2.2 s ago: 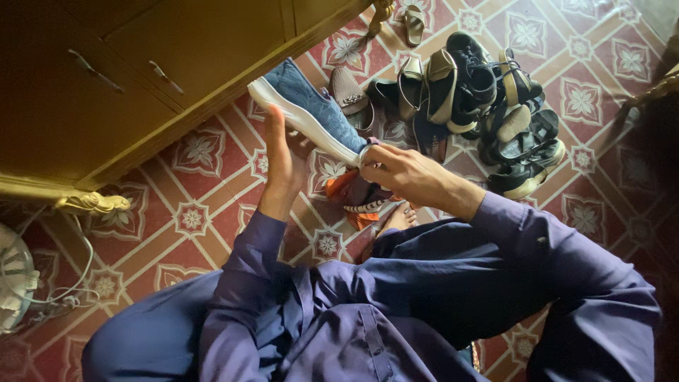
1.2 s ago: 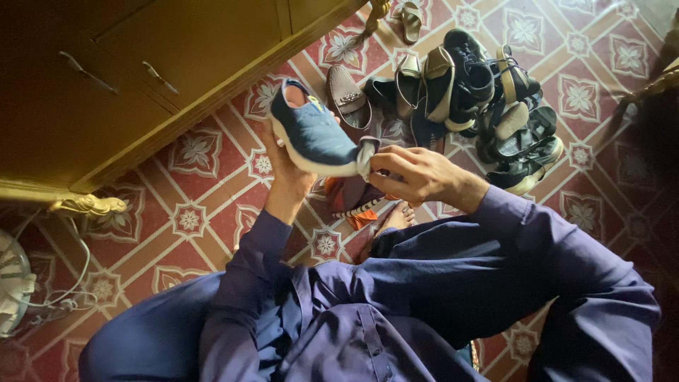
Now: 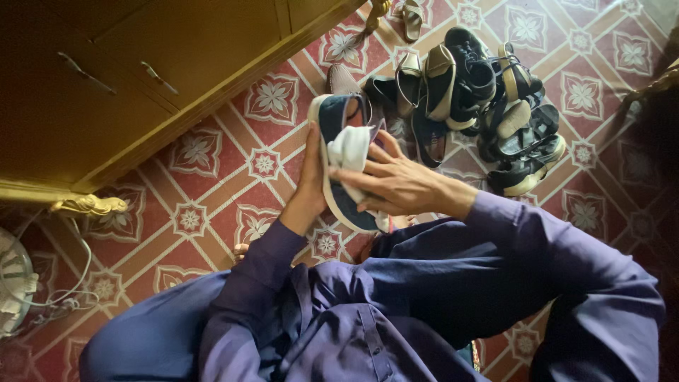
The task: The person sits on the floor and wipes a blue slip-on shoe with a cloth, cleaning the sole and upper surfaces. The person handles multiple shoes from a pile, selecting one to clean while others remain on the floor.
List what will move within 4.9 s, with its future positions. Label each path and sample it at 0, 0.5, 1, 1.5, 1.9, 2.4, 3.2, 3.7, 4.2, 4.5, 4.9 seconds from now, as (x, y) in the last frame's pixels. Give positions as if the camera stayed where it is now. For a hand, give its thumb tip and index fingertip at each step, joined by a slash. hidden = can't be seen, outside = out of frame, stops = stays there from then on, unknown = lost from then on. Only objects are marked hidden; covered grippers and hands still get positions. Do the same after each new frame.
blue slip-on shoe with white sole: (342, 159) (309, 138) (295, 131) (345, 141) (356, 156) (295, 128) (340, 158) (348, 173) (357, 194) (351, 171) (355, 167)
white, purple and orange cloth: (355, 159) (346, 175) (354, 184) (365, 162) (364, 137) (349, 182) (372, 132) (384, 132) (398, 133) (402, 163) (392, 206)
left hand: (309, 123)/(342, 116) (262, 112)/(288, 88) (244, 113)/(270, 91) (330, 130)/(318, 110) (348, 146)/(328, 118) (262, 121)/(273, 96) (291, 127)/(338, 116) (319, 131)/(362, 140) (342, 141)/(375, 158) (322, 128)/(360, 131) (327, 132)/(358, 130)
right hand: (362, 205)/(335, 165) (374, 196)/(326, 179) (388, 194)/(347, 180) (374, 172)/(364, 130) (371, 167)/(361, 130) (357, 215)/(325, 195) (389, 172)/(366, 120) (389, 174)/(376, 113) (409, 123)/(393, 94) (407, 131)/(402, 118) (377, 202)/(359, 166)

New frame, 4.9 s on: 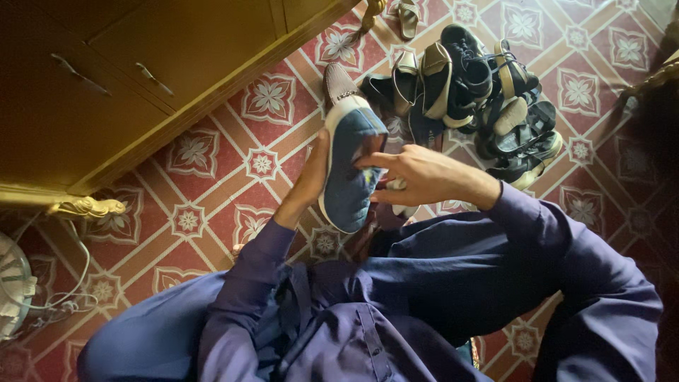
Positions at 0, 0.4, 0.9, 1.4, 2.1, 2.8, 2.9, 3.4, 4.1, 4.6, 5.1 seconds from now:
blue slip-on shoe with white sole: (351, 166) (362, 169) (352, 167) (348, 165) (340, 172) (340, 204) (339, 203) (362, 150) (350, 137) stops
white, purple and orange cloth: (388, 204) (377, 212) (389, 201) (395, 170) (363, 156) (391, 185) (391, 183) (393, 171) (382, 167) (376, 168) (364, 178)
left hand: (323, 130)/(354, 128) (337, 136)/(346, 129) (322, 128)/(364, 134) (310, 129)/(352, 140) (318, 129)/(357, 145) (322, 167)/(338, 182) (325, 166)/(341, 172) (351, 203)/(345, 141) (343, 149)/(346, 143) (348, 149)/(335, 139) (350, 148)/(330, 136)
right hand: (373, 200)/(355, 164) (371, 217)/(366, 185) (370, 202)/(375, 163) (387, 143)/(381, 123) (365, 204)/(350, 135) (377, 196)/(359, 137) (379, 192)/(365, 139) (394, 135)/(400, 108) (408, 128)/(386, 92) (383, 148)/(364, 115) (380, 171)/(360, 129)

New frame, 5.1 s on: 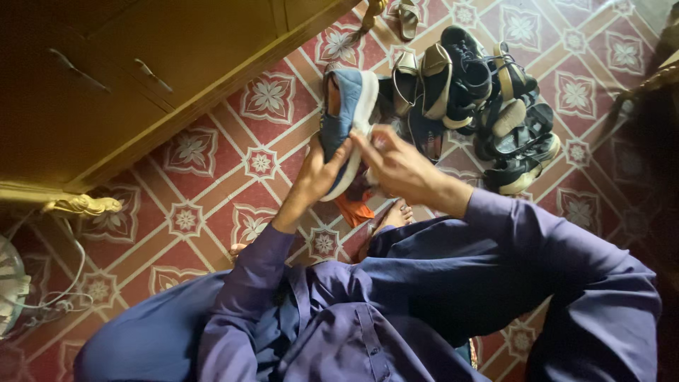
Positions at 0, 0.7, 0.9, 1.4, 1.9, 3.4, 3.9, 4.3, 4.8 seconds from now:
blue slip-on shoe with white sole: (347, 129) (364, 137) (355, 135) (313, 116) (314, 114) (342, 121) (336, 125) (328, 121) (322, 123)
white, purple and orange cloth: (363, 175) (394, 158) (380, 172) (359, 181) (346, 182) (368, 149) (375, 170) (375, 155) (365, 161)
left hand: (348, 145)/(328, 133) (364, 157)/(346, 139) (355, 146)/(331, 137) (317, 124)/(317, 119) (317, 125)/(316, 117) (323, 131)/(347, 135) (329, 156)/(336, 138) (332, 152)/(319, 128) (350, 154)/(346, 146)
right hand: (379, 168)/(359, 126) (412, 129)/(398, 74) (394, 143)/(380, 103) (354, 215)/(324, 195) (356, 192)/(327, 180) (360, 171)/(364, 117) (381, 136)/(379, 96) (385, 125)/(403, 63) (389, 153)/(380, 102)

